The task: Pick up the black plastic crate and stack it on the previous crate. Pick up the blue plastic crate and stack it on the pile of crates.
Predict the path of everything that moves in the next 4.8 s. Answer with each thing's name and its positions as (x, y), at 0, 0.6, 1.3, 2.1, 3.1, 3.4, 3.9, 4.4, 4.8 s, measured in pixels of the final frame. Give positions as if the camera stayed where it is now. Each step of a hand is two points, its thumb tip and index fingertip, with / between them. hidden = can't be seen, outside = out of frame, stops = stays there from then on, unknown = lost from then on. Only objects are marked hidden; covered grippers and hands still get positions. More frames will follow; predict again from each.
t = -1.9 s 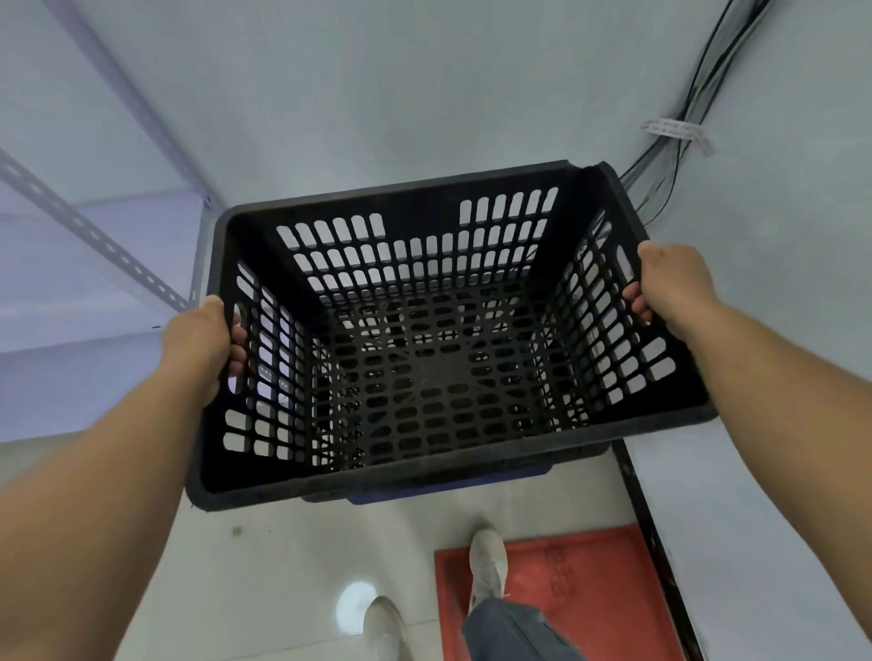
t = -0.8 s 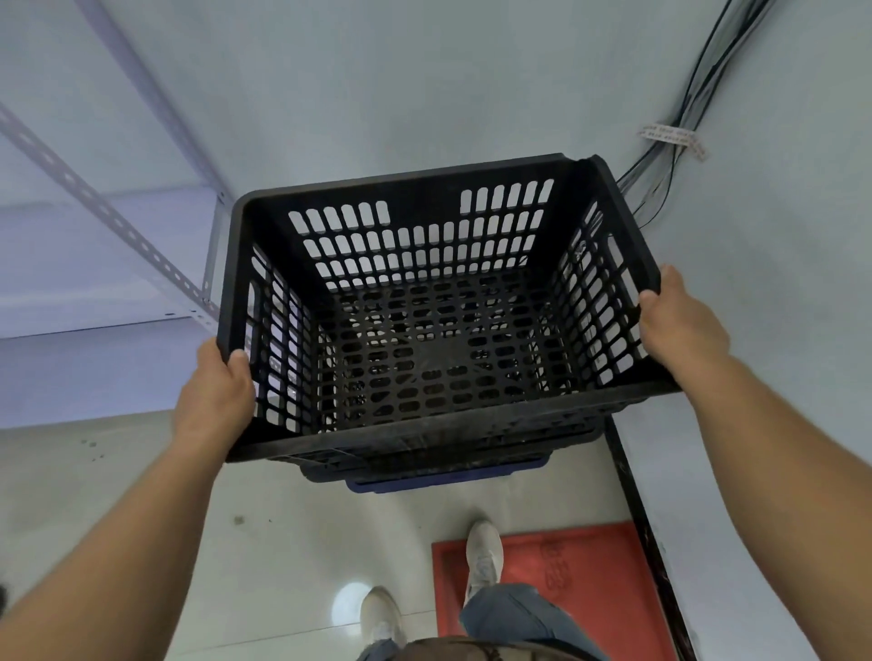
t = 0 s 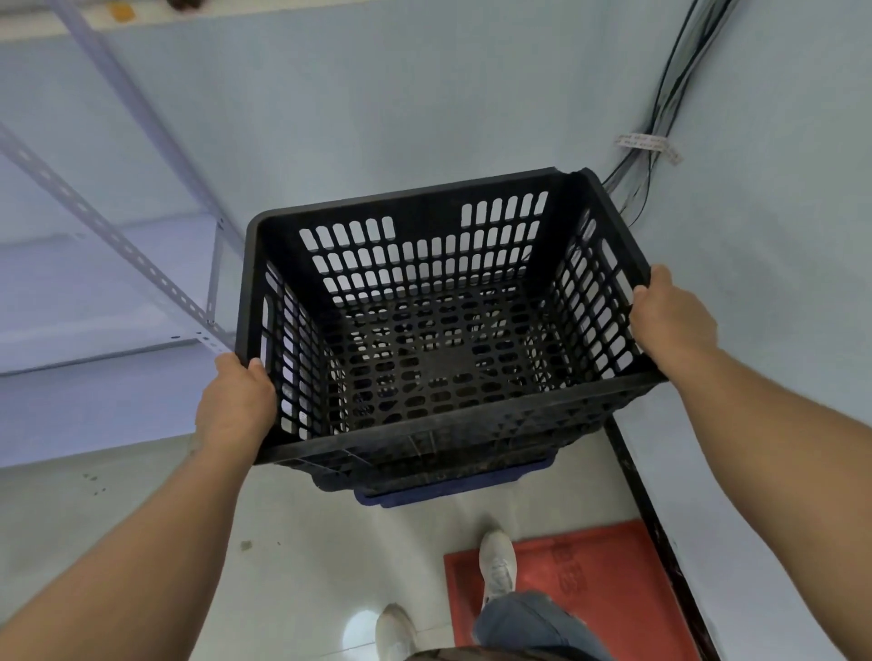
black plastic crate: (439, 334) (440, 340) (427, 368) (459, 399) (459, 399) hidden hidden hidden hidden
left hand: (249, 360)/(237, 372) (354, 397)/(311, 347) (329, 385)/(300, 346) (521, 446)/(491, 375) unknown
right hand: (645, 287)/(653, 285) (587, 317)/(626, 277) (574, 339)/(605, 304) (736, 470)/(747, 432) unknown

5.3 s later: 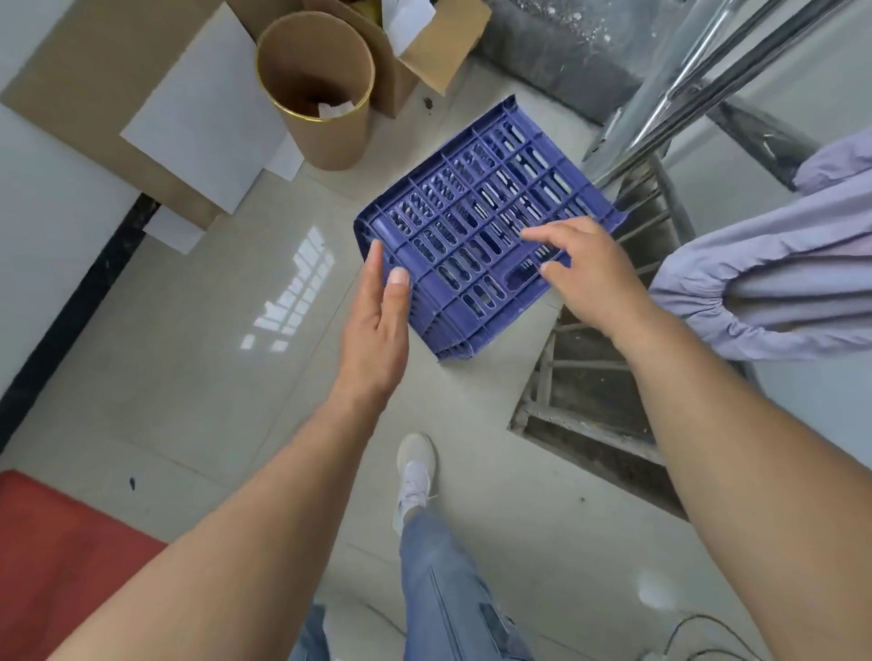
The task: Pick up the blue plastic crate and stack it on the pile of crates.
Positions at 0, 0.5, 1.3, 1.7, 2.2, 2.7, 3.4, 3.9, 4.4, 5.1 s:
blue plastic crate: (484, 229) (478, 229) (410, 276) (332, 331) (203, 436) (204, 442) (236, 461) (149, 510) outside outside
left hand: (396, 271)/(375, 239) (385, 269)/(368, 247) (140, 383)/(154, 361) (44, 463)/(69, 437) outside outside (18, 550)/(59, 544) outside outside outside
right hand: (548, 261)/(521, 228) (545, 288)/(508, 280) (326, 359)/(338, 340) (203, 428)/(223, 406) outside/(25, 518) (160, 434)/(168, 440) (277, 448)/(274, 451) (110, 503)/(114, 505) outside outside

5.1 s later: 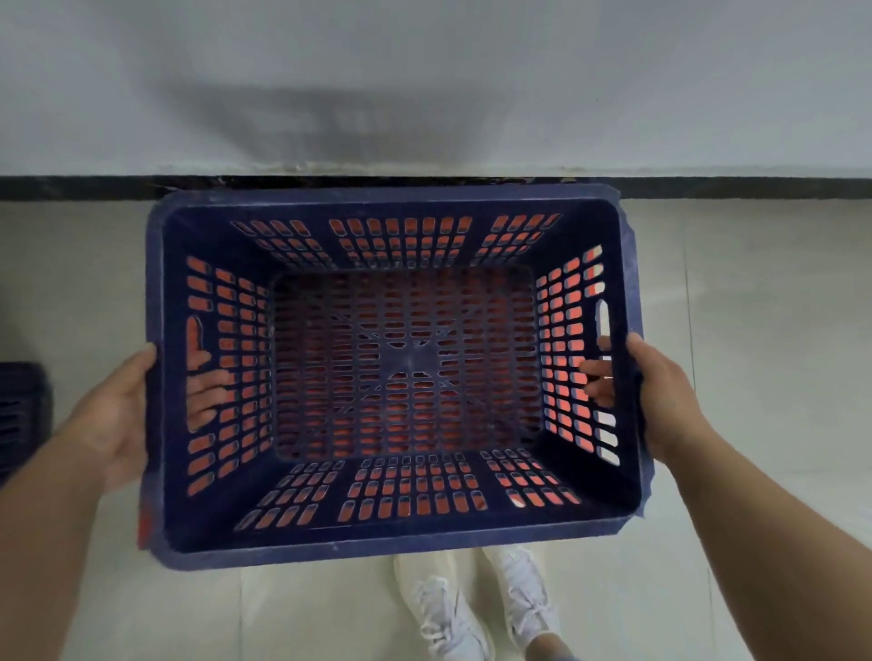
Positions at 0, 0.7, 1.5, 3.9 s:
blue plastic crate: (402, 371) (398, 390) hidden hidden
left hand: (154, 341)/(209, 357) (100, 373)/(161, 397) unknown
right hand: (627, 337)/(590, 347) (657, 317)/(626, 337) unknown

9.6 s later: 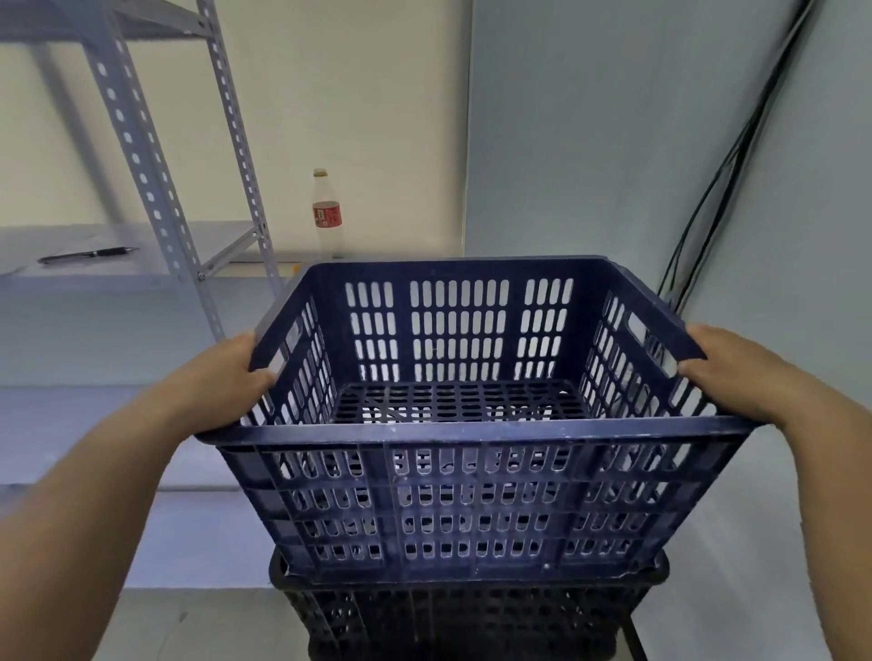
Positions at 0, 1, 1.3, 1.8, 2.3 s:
blue plastic crate: (466, 416) (466, 434) (469, 432) (466, 419) (465, 423)
left hand: (272, 369)/(275, 356) (233, 390)/(255, 372) (255, 343)/(236, 338) (270, 329)/(268, 322) (275, 326)/(272, 319)
right hand: (678, 361)/(671, 359) (720, 387)/(690, 369) (722, 341)/(716, 363) (656, 322)/(652, 312) (658, 326)/(649, 313)

